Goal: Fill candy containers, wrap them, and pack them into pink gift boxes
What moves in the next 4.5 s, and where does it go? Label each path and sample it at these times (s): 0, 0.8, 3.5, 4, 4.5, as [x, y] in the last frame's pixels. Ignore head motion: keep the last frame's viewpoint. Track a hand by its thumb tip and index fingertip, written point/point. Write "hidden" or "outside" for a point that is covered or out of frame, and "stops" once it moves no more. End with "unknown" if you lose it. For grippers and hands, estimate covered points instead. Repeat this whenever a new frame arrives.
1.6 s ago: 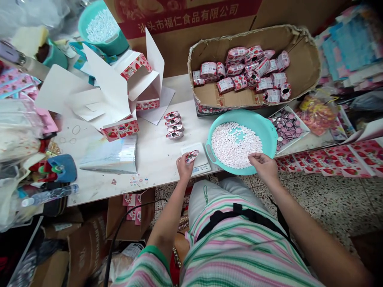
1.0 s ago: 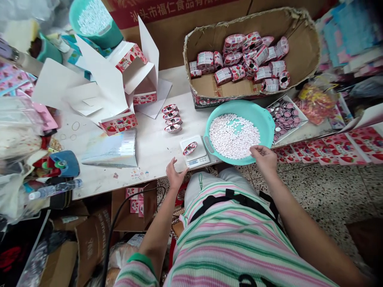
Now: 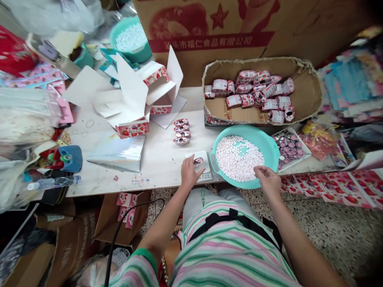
pink strawberry-print candy container: [197, 162] [196, 163] hidden hidden [184, 144]
pink strawberry-print candy container: [290, 114] [290, 114] hidden hidden [241, 154]

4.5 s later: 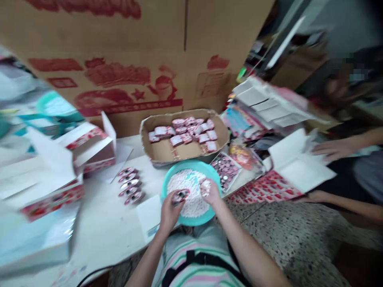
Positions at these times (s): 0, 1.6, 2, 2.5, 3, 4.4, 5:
pink strawberry-print candy container: [180, 196] [188, 193] [186, 193] [186, 194] [187, 195] [175, 198] [187, 204]
handful of small pale pink candies: [205, 188] [196, 184] [193, 185] [190, 190] hidden [200, 192] [193, 196]
left hand: [182, 201]/[180, 191] [191, 198]/[190, 187] [190, 200]/[188, 187] [189, 200]/[187, 188] [190, 200]/[189, 187] [177, 203]/[174, 193] [189, 211]/[189, 198]
right hand: [211, 173]/[206, 173] [197, 174]/[196, 178] [195, 174]/[192, 180] [195, 174]/[190, 183] [196, 175]/[192, 190] [200, 181]/[199, 186] [197, 182]/[196, 193]

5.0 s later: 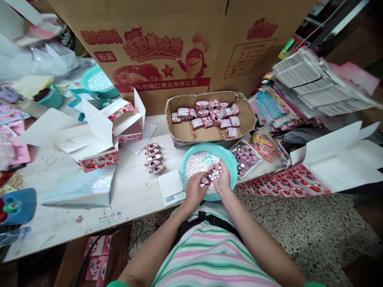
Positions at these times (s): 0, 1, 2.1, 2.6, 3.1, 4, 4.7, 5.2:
pink strawberry-print candy container: [206, 179] [207, 178] [206, 177] [206, 177] [203, 178] [167, 182] stops
left hand: [209, 184]/[210, 173] [211, 182]/[211, 173] [209, 183]/[208, 171] [208, 182]/[208, 170] [206, 183]/[203, 173] [171, 184]/[167, 180] [160, 207]/[151, 199] [158, 206]/[150, 199]
right hand: [220, 159]/[218, 169] [226, 154]/[225, 170] [221, 154]/[219, 167] [217, 155]/[215, 167] [227, 150]/[227, 163] [226, 172]/[228, 179] [226, 178]/[227, 181] [226, 178]/[226, 181]

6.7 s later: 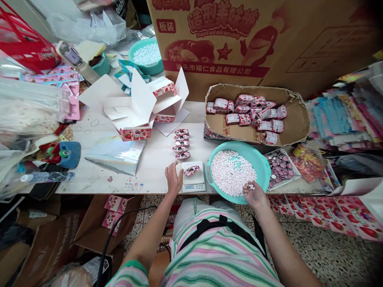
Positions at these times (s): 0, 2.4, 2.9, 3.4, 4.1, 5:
pink strawberry-print candy container: [271, 138] [271, 138] [276, 129] [284, 118] [225, 172] [238, 176]
left hand: [181, 170]/[179, 162] [250, 121]/[250, 118] unknown
right hand: [251, 181]/[250, 183] [242, 168]/[241, 166] unknown

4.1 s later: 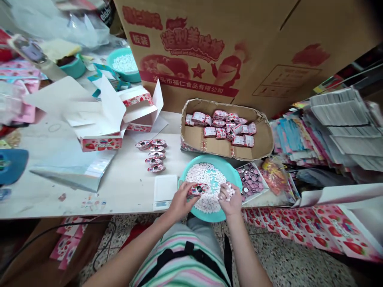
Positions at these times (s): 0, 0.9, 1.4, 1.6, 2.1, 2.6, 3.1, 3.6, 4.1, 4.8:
pink strawberry-print candy container: [198, 190] [210, 196] [210, 193] [211, 194] [214, 192] [200, 185] [192, 191] [197, 193] [211, 202] [212, 198]
left hand: [199, 197]/[199, 185] [211, 205]/[215, 192] [212, 201]/[215, 189] [214, 202]/[217, 190] [218, 200]/[219, 187] [203, 191]/[201, 181] [197, 195]/[194, 185] [197, 200]/[197, 189] [212, 210]/[217, 198] [213, 207]/[218, 193]
right hand: [230, 185]/[229, 186] [232, 187]/[228, 194] [231, 183]/[224, 187] [233, 182]/[225, 188] [235, 180]/[226, 185] [238, 177]/[230, 180] [198, 194]/[201, 194] [223, 187]/[223, 189] [236, 189]/[231, 195] [235, 182]/[230, 195]

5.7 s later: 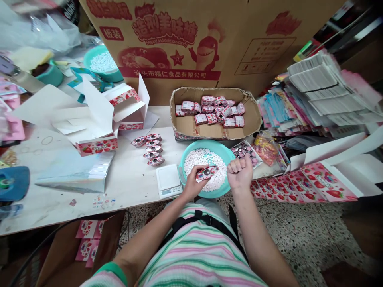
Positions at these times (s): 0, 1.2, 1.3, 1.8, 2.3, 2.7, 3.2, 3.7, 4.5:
pink strawberry-print candy container: [206, 173] [165, 176] [165, 176] [165, 176] [165, 176] [165, 176] [133, 170] [135, 146] [150, 135]
left hand: [209, 178]/[207, 168] [167, 180]/[163, 173] [166, 185]/[158, 175] [161, 210]/[153, 201] [158, 201]/[150, 194] [163, 192]/[153, 183] [135, 174]/[134, 166] [137, 150]/[137, 142] [203, 116]/[197, 116]
right hand: [248, 152]/[243, 168] [232, 170]/[235, 178] [233, 172]/[236, 181] [231, 175]/[233, 182] [229, 173]/[232, 181] [226, 174]/[230, 181] unknown

